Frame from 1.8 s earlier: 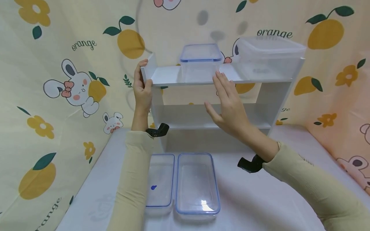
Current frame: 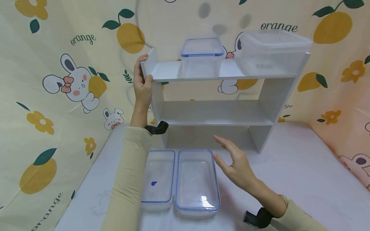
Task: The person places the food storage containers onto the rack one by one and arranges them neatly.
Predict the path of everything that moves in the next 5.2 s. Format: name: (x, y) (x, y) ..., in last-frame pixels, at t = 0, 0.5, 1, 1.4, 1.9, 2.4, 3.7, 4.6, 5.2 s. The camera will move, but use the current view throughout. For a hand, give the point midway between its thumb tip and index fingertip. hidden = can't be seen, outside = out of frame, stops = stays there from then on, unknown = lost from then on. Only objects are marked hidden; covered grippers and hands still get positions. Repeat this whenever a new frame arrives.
clear container with blue-rimmed lid: (198, 182) (198, 182) (198, 182) (198, 182) (198, 182) (198, 182) (198, 183) (206, 179) (210, 176)
right hand: (218, 147) (220, 154) (222, 162) (223, 165) (223, 172) (219, 177) (216, 180) (225, 175) (231, 171)

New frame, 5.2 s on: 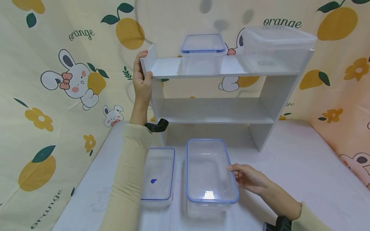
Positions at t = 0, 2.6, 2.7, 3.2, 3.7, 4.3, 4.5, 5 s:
clear container with blue-rimmed lid: (210, 175) (233, 140) (234, 138) (234, 133) (233, 131) (232, 129) (231, 128) (229, 127)
right hand: (231, 170) (258, 133) (260, 131) (261, 126) (259, 123) (257, 120) stops

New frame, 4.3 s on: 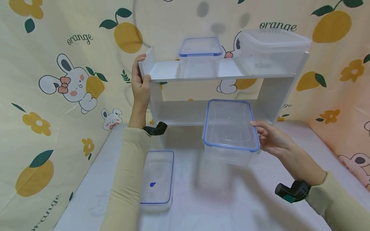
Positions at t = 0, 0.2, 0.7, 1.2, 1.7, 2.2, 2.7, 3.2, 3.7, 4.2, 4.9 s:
clear container with blue-rimmed lid: (230, 131) (229, 130) (227, 128) (229, 127) (228, 125) (230, 123) (234, 121) (237, 117) (238, 112) stops
right hand: (255, 122) (254, 123) (252, 123) (253, 123) (253, 121) (255, 122) (257, 120) (260, 116) (260, 112) (266, 115) (272, 122)

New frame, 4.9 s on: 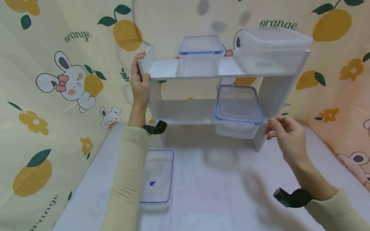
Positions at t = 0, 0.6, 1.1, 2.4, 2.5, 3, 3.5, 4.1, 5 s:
clear container with blue-rimmed lid: (238, 111) (238, 111) (238, 111) (254, 106) stops
right hand: (272, 121) (248, 127) (236, 123) (257, 119) (258, 118) (259, 119) (248, 130) (237, 141) (209, 163)

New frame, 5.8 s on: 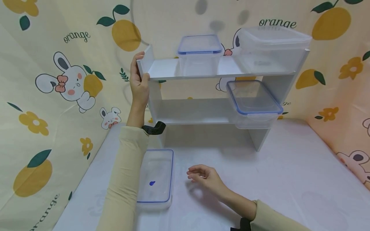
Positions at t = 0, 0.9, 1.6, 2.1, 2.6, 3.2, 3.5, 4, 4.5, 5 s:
clear container with blue vent on lid: (154, 178) (154, 178) (154, 178) (160, 178) (170, 177) (172, 177) (175, 175) (181, 170) (185, 168) (192, 165)
right hand: (194, 173) (177, 182) (173, 183) (179, 183) (189, 182) (193, 181) (196, 179) (203, 175) (207, 172) (214, 169)

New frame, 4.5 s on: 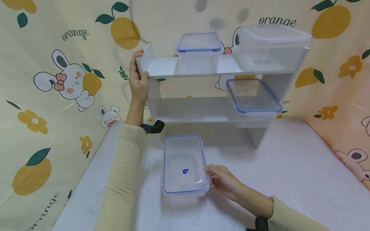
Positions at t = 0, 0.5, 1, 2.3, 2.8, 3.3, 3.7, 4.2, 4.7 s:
clear container with blue vent on lid: (185, 167) (191, 163) (197, 160) (201, 142) (202, 133) (200, 130) (200, 128) (198, 126) (198, 122)
right hand: (207, 171) (214, 168) (219, 164) (225, 146) (226, 137) (225, 133) (224, 131) (222, 127) (222, 123)

